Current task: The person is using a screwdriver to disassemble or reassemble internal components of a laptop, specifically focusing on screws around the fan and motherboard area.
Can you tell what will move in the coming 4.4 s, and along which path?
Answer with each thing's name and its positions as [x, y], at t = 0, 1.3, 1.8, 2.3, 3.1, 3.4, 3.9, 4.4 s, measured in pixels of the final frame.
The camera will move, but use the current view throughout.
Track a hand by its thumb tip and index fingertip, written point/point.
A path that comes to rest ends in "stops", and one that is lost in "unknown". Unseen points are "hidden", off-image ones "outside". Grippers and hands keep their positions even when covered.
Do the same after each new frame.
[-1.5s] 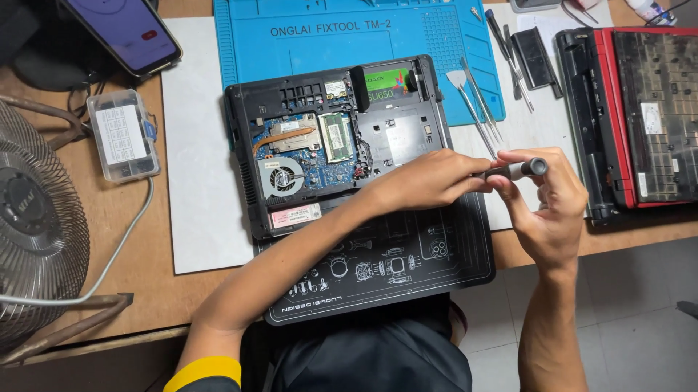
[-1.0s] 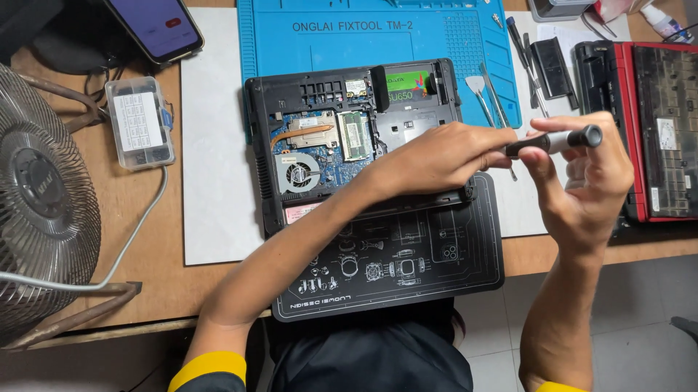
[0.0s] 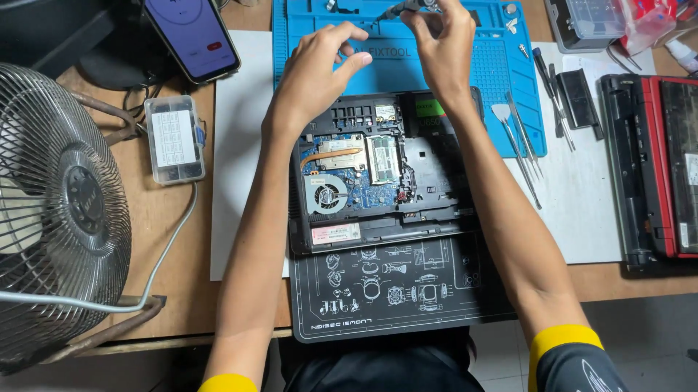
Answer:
black and grey precision screwdriver: [406, 8] [439, 67] [443, 67] [449, 71] [416, 142] [379, 182] [367, 185] [368, 201]
left hand: [366, 57]/[366, 39] [380, 92]/[376, 96] [381, 89]/[379, 92] [386, 89]/[386, 93] [342, 58]/[343, 75] [342, 59]/[342, 83] stops
right hand: [403, 10]/outside [453, 64]/[460, 48] [459, 65]/[465, 51] [462, 67]/[472, 61] [417, 146]/[459, 126] [393, 193]/[404, 176] [383, 193]/[387, 183] [365, 223]/[385, 208]

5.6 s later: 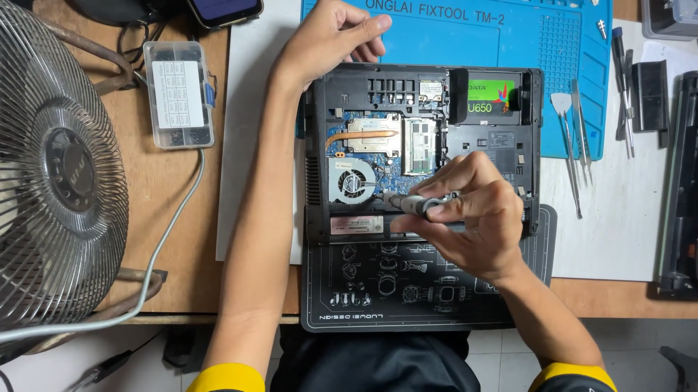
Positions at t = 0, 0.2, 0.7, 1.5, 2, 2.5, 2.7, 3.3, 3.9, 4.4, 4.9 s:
black and grey precision screwdriver: [412, 204] [407, 203] [425, 181] [412, 188] [403, 199] [407, 203] [403, 203] [405, 204] [405, 205] [399, 198] [430, 179]
right hand: [399, 230]/[443, 212] [413, 214]/[431, 210] [433, 197]/[477, 179] [418, 207]/[446, 189] [410, 230]/[424, 211] [395, 237]/[447, 215] [417, 220]/[416, 214] [417, 217]/[413, 216] [397, 237]/[421, 222] [396, 227]/[429, 206] [447, 190]/[492, 182]

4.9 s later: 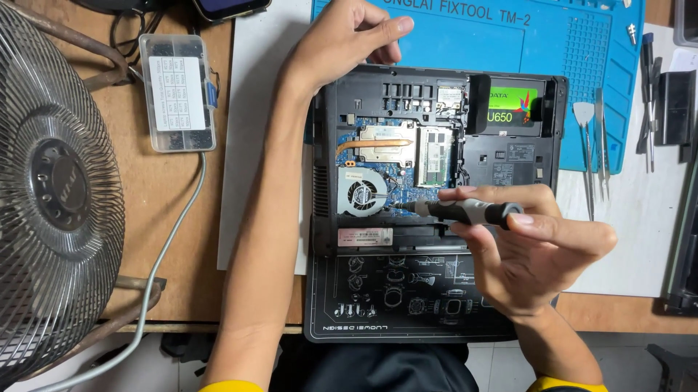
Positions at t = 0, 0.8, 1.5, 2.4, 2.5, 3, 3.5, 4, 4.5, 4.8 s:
black and grey precision screwdriver: [456, 211] [468, 161] [480, 165] [689, 116] outside [685, 115] [685, 108] [676, 110] [677, 115] [685, 122]
right hand: [472, 222]/[527, 224] [492, 161]/[534, 139] [500, 166]/[560, 152] outside outside [696, 117]/outside [690, 110]/outside [684, 108]/outside [662, 107]/outside [654, 105]/outside

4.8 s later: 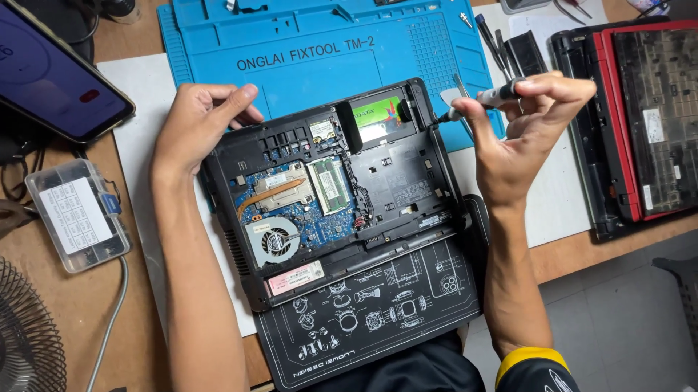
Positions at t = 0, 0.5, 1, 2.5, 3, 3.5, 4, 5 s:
black and grey precision screwdriver: [482, 101] [473, 98] [439, 83] [291, 46] [292, 38] [296, 37] [298, 54] [313, 262]
left hand: [256, 88]/[263, 115] [255, 88]/[262, 115] [255, 88]/[262, 118] [260, 99]/[261, 97] [239, 85]/[251, 91] [240, 86]/[252, 87] [219, 100]/[226, 35] [237, 96]/[249, 64]
right hand: [459, 93]/[529, 88] [468, 90]/[516, 82] [433, 79]/[452, 51] [301, 38]/[312, 12] [310, 32]/[325, 17] [317, 33]/[324, 7] [319, 47]/[341, 16] [339, 269]/[334, 266]

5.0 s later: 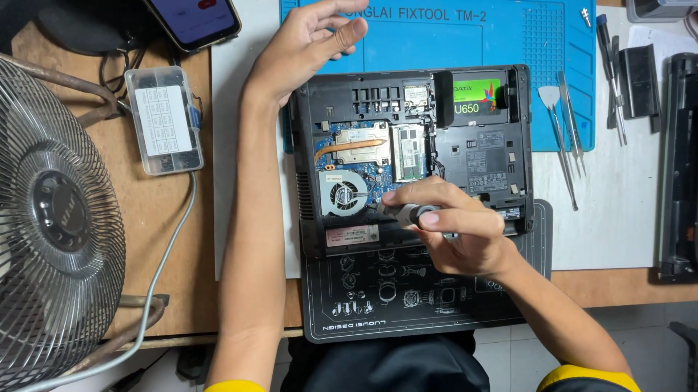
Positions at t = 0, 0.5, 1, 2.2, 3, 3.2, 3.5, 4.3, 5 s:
black and grey precision screwdriver: [407, 213] [394, 219] [394, 214] [397, 219] [393, 218] [395, 218] [392, 217] [391, 216] [386, 217]
right hand: [428, 227]/[434, 221] [385, 245]/[423, 226] [400, 224]/[418, 217] [396, 252]/[428, 229] [404, 228]/[400, 238] [403, 228]/[401, 239] [406, 224]/[401, 236] [393, 237]/[405, 232] [387, 225]/[406, 195]

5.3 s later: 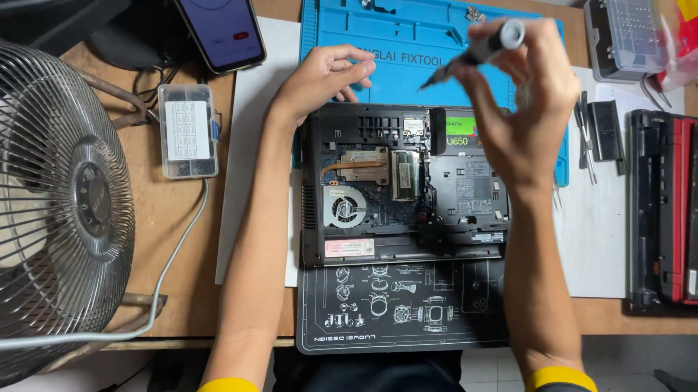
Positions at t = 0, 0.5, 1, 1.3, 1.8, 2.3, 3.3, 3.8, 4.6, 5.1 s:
black and grey precision screwdriver: [474, 54] [448, 26] [442, 22] [427, 30] [430, 27] [430, 23] stops
left hand: [370, 65]/[376, 61] [370, 65]/[375, 62] [367, 68]/[372, 53] [363, 64]/[365, 45] [353, 52]/[348, 52] [344, 36]/[330, 50] [341, 36]/[338, 47] [344, 40]/[343, 45] [344, 42]/[345, 44] [350, 49]/[351, 47]
right hand: [453, 56]/[479, 33] [448, 30]/[457, 18] [450, 20]/[464, 7] [434, 28]/[451, 10] [440, 27]/[455, 5] [442, 23]/[458, 2] [438, 25]/outside [437, 28]/outside [445, 23]/[465, 11] [444, 24]/outside

